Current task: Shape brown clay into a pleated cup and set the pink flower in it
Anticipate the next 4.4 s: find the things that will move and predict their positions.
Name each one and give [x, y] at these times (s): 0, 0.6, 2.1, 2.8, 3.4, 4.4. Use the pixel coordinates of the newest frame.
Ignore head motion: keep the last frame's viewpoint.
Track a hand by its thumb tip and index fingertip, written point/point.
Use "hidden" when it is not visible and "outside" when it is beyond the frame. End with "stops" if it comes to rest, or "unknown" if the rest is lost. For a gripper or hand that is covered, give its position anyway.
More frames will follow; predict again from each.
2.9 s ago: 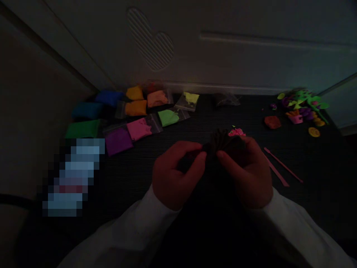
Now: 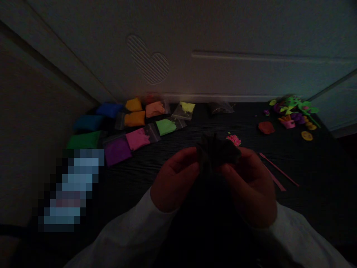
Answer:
left hand: [204, 165]/[205, 148] [205, 166]/[204, 148] [208, 172]/[202, 148] [205, 170]/[201, 152] [207, 171]/[200, 154] [203, 171]/[201, 157]
right hand: [221, 169]/[227, 153] [217, 171]/[226, 159] [223, 168]/[222, 160] [219, 169]/[220, 156] [217, 171]/[216, 159] [216, 173]/[219, 163]

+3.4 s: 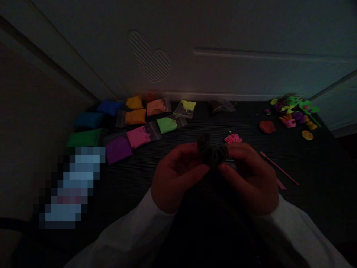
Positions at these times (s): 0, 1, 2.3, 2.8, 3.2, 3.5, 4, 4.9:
dark brown pleated clay piece: [212, 152] [213, 154] [217, 184] [209, 167] [198, 155] [201, 158] [204, 152] [207, 151]
left hand: [209, 169]/[202, 152] [205, 169]/[203, 155] [208, 188]/[214, 161] [215, 190]/[218, 156] [198, 165]/[204, 148] [208, 178]/[211, 156] [207, 158]/[201, 144] [205, 164]/[200, 151]
right hand: [219, 169]/[219, 157] [217, 171]/[221, 161] [233, 188]/[224, 181] [224, 180]/[222, 174] [230, 179]/[227, 166] [214, 182]/[218, 167] [205, 171]/[208, 153] [215, 171]/[220, 156]

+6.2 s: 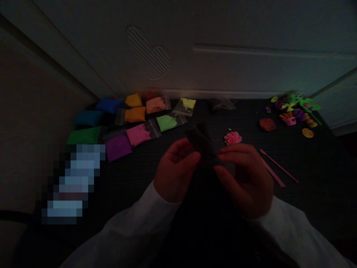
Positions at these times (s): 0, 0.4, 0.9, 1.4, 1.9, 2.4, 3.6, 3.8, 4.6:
dark brown pleated clay piece: [201, 141] [201, 146] [205, 169] [206, 170] [206, 166] [205, 161] [197, 147] [199, 148] [216, 158]
left hand: [202, 153]/[193, 140] [211, 164]/[198, 142] [215, 182]/[211, 154] [214, 181]/[211, 153] [211, 180]/[208, 152] [210, 175]/[207, 150] [207, 163]/[197, 144] [208, 164]/[198, 145] [200, 170]/[207, 147]
right hand: [217, 168]/[219, 160] [217, 163]/[218, 154] [225, 169]/[224, 163] [224, 169]/[225, 165] [220, 170]/[221, 165] [219, 166]/[219, 161] [217, 164]/[215, 159] [219, 163]/[215, 153] [224, 165]/[223, 156]

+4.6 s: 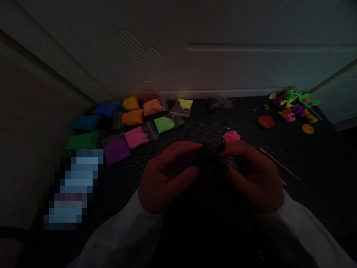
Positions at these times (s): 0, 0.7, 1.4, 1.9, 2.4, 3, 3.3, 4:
dark brown pleated clay piece: [213, 159] [216, 154] [212, 147] [211, 149] [208, 149] [211, 155] [211, 152] [211, 146]
left hand: [197, 171]/[203, 149] [200, 171]/[202, 150] [200, 164]/[198, 157] [203, 168]/[197, 166] [205, 167]/[194, 162] [206, 181]/[201, 154] [209, 178]/[201, 153] [204, 163]/[201, 148]
right hand: [221, 166]/[219, 156] [218, 163]/[218, 151] [216, 162]/[218, 152] [214, 162]/[217, 153] [211, 164]/[213, 155] [211, 166]/[213, 160] [209, 167]/[213, 158] [210, 163]/[216, 158]

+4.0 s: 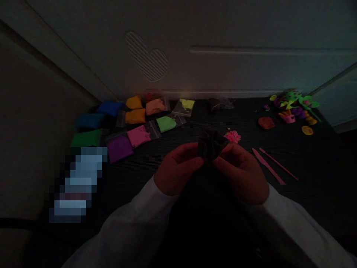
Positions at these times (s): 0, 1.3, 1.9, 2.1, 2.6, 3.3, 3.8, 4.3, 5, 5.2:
dark brown pleated clay piece: [212, 144] [207, 152] [208, 154] [208, 153] [209, 150] [208, 154] [211, 159] [212, 156] [214, 160] [214, 161]
left hand: [205, 161]/[202, 146] [202, 165]/[202, 139] [200, 163]/[207, 145] [202, 164]/[207, 144] [202, 162]/[202, 142] [205, 165]/[202, 143] [208, 172]/[208, 152] [206, 174]/[205, 153] [206, 177]/[209, 156] [206, 178]/[209, 156]
right hand: [211, 161]/[217, 156] [217, 167]/[213, 142] [217, 157]/[216, 151] [217, 154]/[217, 149] [222, 150]/[222, 146] [216, 160]/[217, 145] [219, 155]/[221, 157] [224, 163]/[226, 142] [234, 166]/[223, 152] [230, 170]/[222, 151]

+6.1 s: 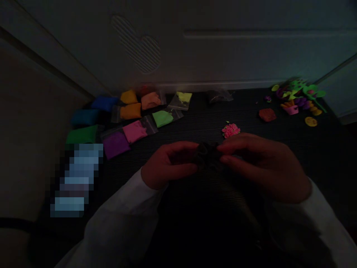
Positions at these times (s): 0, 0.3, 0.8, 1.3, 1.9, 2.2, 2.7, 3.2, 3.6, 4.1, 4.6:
left hand: [201, 169]/[205, 152] [201, 170]/[206, 152] [200, 171]/[203, 148] [199, 166]/[200, 143] [194, 166]/[201, 147] [189, 160]/[197, 146] [190, 156]/[197, 144] [188, 151]/[198, 141] [189, 153]/[197, 139] [190, 161]/[195, 148] [192, 161]/[194, 151]
right hand: [221, 160]/[215, 151] [222, 159]/[218, 152] [220, 159]/[221, 151] [224, 155]/[226, 131] [219, 162]/[217, 153] [217, 162]/[215, 155] [216, 157]/[209, 150] [217, 166]/[208, 154] [216, 163]/[211, 153] [215, 164]/[206, 156] [214, 163]/[207, 155]

